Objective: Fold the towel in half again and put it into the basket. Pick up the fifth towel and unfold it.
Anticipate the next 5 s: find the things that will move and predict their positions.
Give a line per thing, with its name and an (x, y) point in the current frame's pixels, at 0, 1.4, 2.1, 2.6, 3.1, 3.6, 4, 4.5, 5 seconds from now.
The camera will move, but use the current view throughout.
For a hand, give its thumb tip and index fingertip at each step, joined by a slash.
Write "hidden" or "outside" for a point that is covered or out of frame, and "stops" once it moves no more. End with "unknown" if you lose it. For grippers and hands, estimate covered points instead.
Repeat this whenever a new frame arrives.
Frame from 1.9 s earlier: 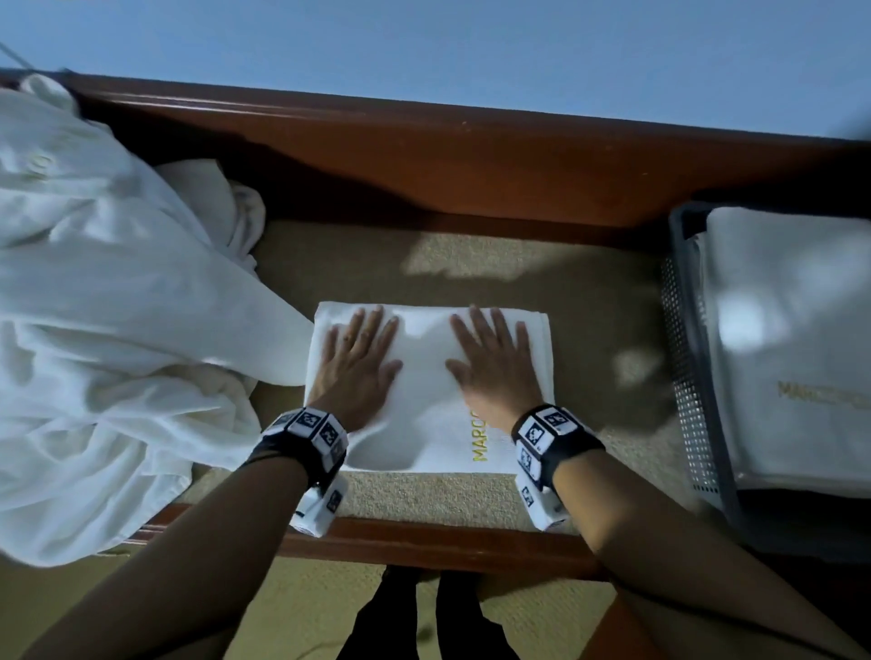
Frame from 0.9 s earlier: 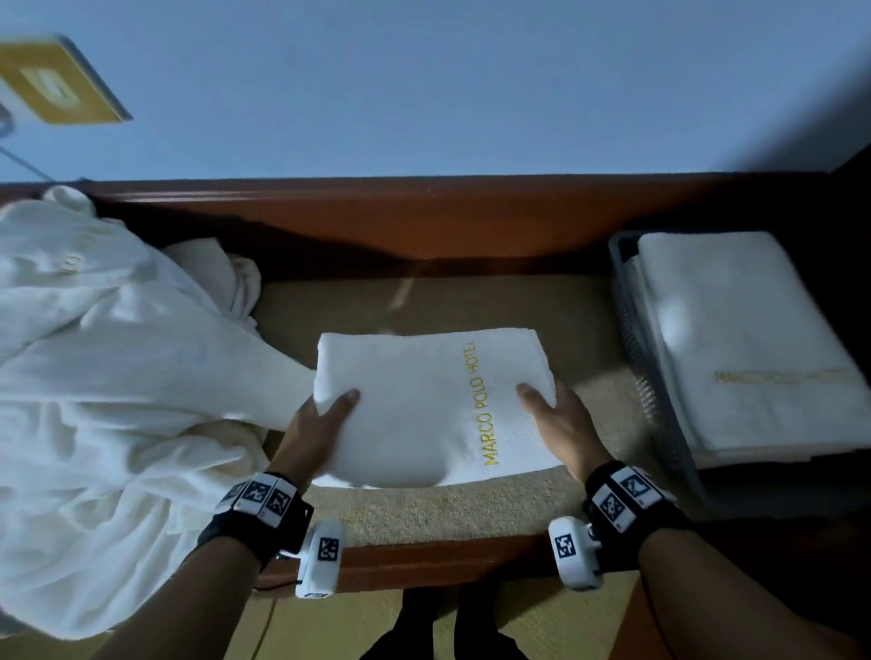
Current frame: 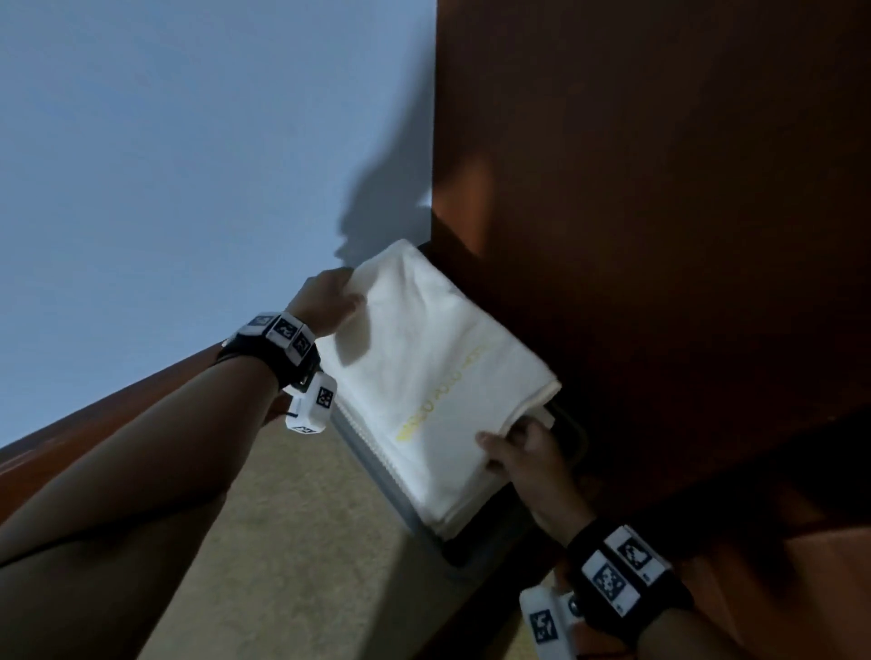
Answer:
left hand: (359, 300)/(361, 292) (451, 474)/(422, 458) (396, 382)/(371, 354) (227, 529)/(224, 507) outside unknown
right hand: (475, 435)/(490, 427) (534, 391)/(546, 384) (463, 465)/(495, 394) (403, 485)/(408, 460) outside outside outside unknown

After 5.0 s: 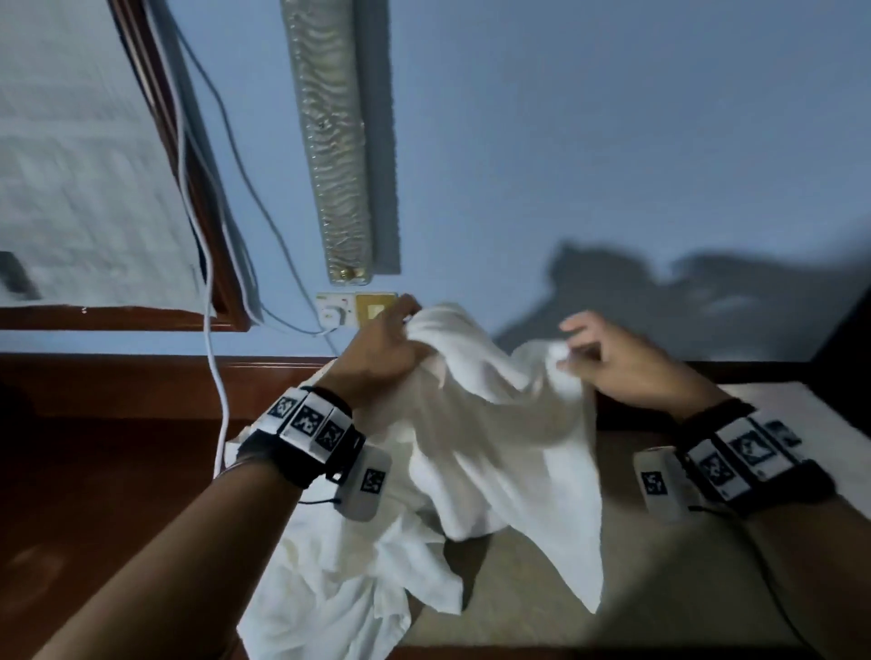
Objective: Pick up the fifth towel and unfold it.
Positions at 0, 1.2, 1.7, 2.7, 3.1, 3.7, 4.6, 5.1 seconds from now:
white hotel towel with gold lettering: (497, 435) (591, 478) (548, 521) (537, 487) (564, 481) (577, 522) (603, 495) (617, 444)
left hand: (427, 344)/(426, 329) (785, 375)/(761, 405) (691, 475)/(682, 452) (494, 373)/(500, 372) (499, 403)/(486, 408) (821, 372)/(787, 397) (733, 348)/(720, 373) (544, 411)/(569, 423)
right hand: (547, 368)/(560, 330) (833, 473)/(795, 387) (777, 421)/(806, 437) (817, 422)/(856, 426) outside (787, 433)/(795, 439) (854, 372)/(800, 320) outside

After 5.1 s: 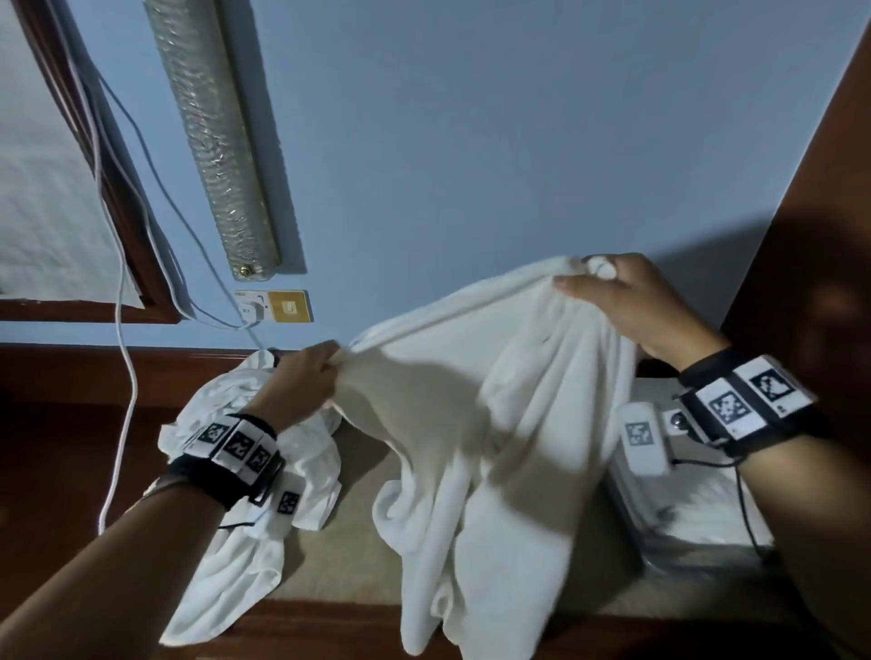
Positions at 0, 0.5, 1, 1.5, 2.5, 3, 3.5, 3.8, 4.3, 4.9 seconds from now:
white hotel towel with gold lettering: (497, 429) (489, 480) (484, 531) (477, 525) (441, 497) (390, 485) (440, 383) (437, 334) (433, 351) (440, 385)
left hand: (328, 370)/(338, 378) (297, 342)/(298, 350) (418, 358)/(420, 356) (406, 352)/(407, 355) (385, 323)/(386, 309) (187, 292)/(192, 279) (202, 213)/(206, 197) (184, 182)/(183, 187) (193, 225)/(188, 223) (206, 252)/(196, 250)
right hand: (551, 281)/(584, 299) (574, 403)/(579, 374) (518, 398)/(516, 387) (496, 386)/(480, 390) (425, 414)/(441, 403) (581, 509)/(583, 487) (660, 227)/(661, 205) (659, 183)/(675, 189) (676, 222)/(678, 210) (658, 276)/(677, 288)

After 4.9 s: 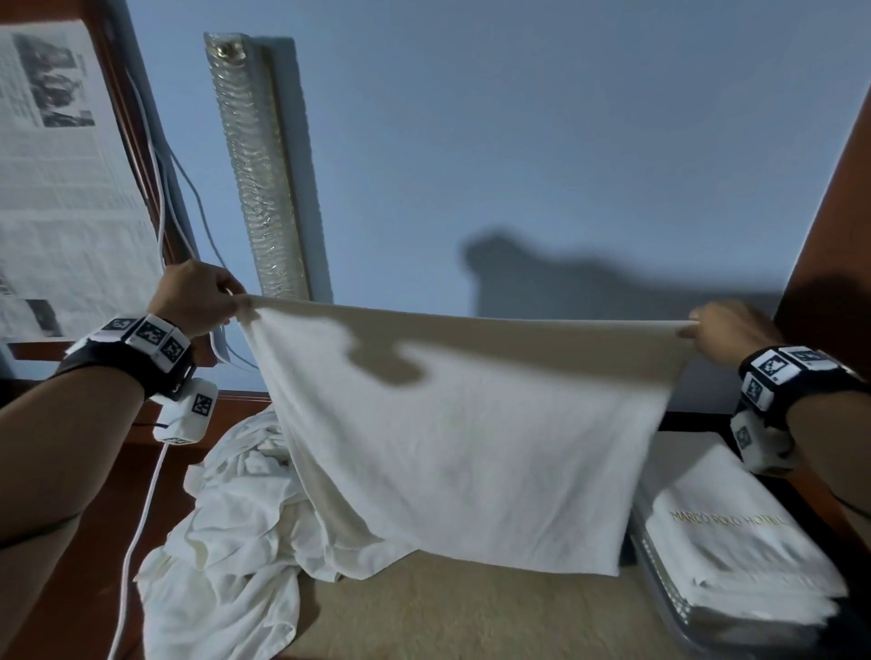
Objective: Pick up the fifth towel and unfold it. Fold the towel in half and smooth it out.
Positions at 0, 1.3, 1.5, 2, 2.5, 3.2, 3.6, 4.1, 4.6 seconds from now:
white hotel towel with gold lettering: (463, 435) (478, 484) (472, 545) (466, 567) (455, 492) outside outside outside outside
left hand: (253, 306)/(245, 305) (443, 348)/(433, 331) (459, 395)/(457, 390) (454, 447)/(426, 436) (300, 419)/(293, 415) (155, 386)/(149, 436) (216, 492)/(183, 491) (218, 590)/(212, 562) (442, 649)/(410, 608)
right hand: (676, 332)/(696, 344) (491, 338)/(483, 336) (460, 406)/(468, 397) (468, 438)/(475, 429) (568, 352)/(577, 350) (611, 343)/(618, 364) (595, 452)/(601, 432) (571, 605)/(571, 594) (381, 599)/(402, 592)

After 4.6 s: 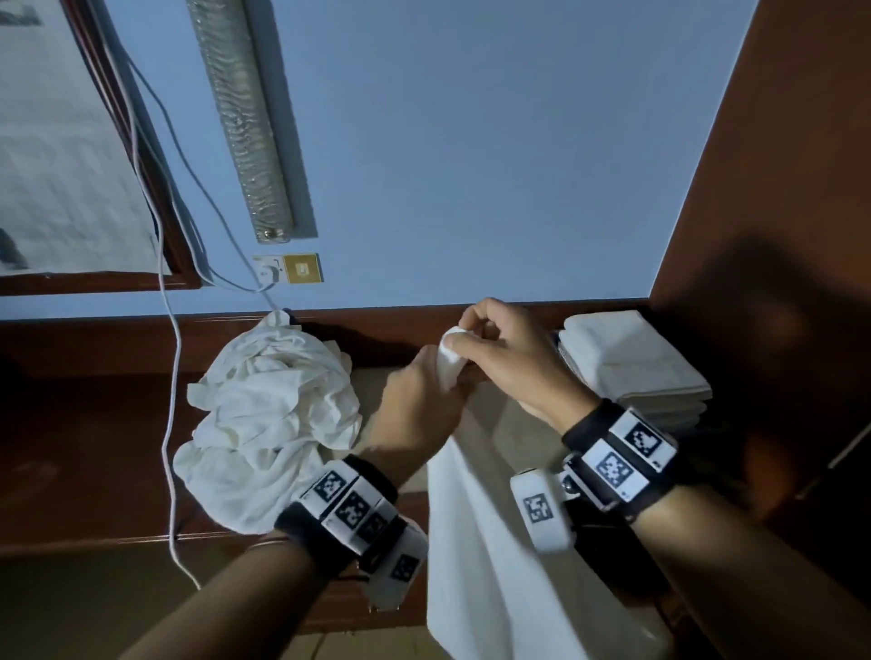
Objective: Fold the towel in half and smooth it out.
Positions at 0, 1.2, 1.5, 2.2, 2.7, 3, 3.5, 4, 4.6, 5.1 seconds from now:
white hotel towel with gold lettering: (490, 551) (418, 484) (439, 535) (464, 442) (458, 439) (460, 442) (461, 452) (461, 452) (465, 455) (466, 474)
left hand: (478, 381)/(453, 370) (318, 399)/(302, 419) (340, 478)/(324, 475) (394, 364)/(390, 370) (399, 359)/(403, 358) (410, 371)/(402, 371) (417, 424)/(408, 407) (405, 500)/(396, 497) (421, 529)/(419, 527) (417, 548)/(393, 543)
right hand: (448, 341)/(459, 336) (525, 422)/(542, 415) (534, 467)/(544, 469) (522, 359)/(519, 365) (490, 356)/(493, 361) (489, 365)/(495, 353) (497, 401)/(499, 386) (524, 490)/(523, 474) (526, 525)/(541, 528) (540, 530)/(537, 547)

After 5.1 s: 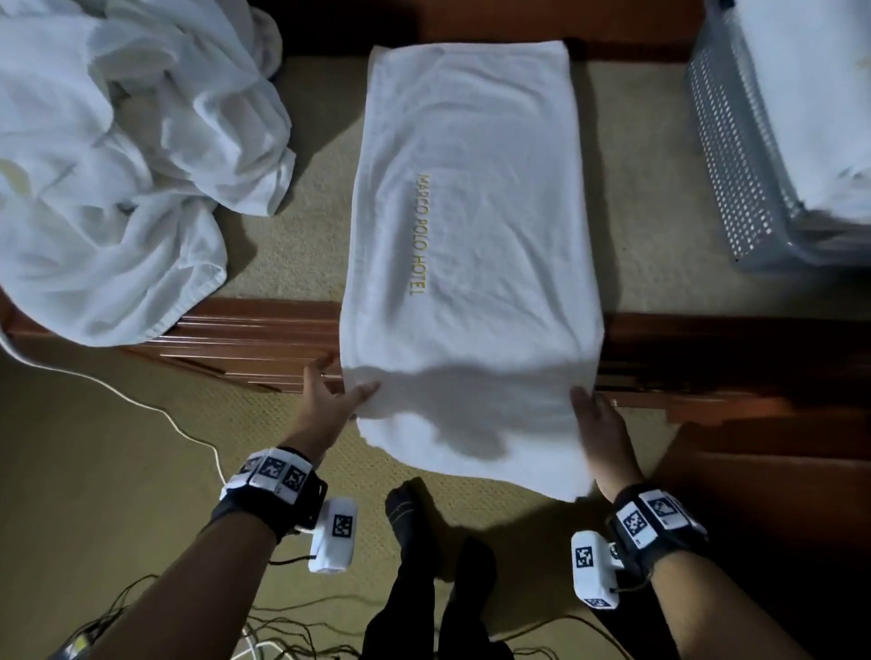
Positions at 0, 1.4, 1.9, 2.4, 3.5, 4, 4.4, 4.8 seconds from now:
white hotel towel with gold lettering: (474, 265) (471, 266) (473, 266) (474, 261) (466, 273) (467, 265) (468, 228) (468, 228)
left hand: (375, 383)/(345, 366) (378, 460)/(364, 470) (374, 469)/(358, 468) (370, 453)/(354, 459) (390, 420)/(367, 398) (378, 472)/(363, 470) (349, 393)/(334, 385) (360, 212)/(354, 229)
right hand: (576, 382)/(562, 395) (472, 493)/(498, 426) (589, 466)/(575, 427) (592, 493)/(575, 463) (566, 391)/(556, 407) (546, 457)/(552, 459) (580, 413)/(583, 395) (578, 240)/(583, 232)

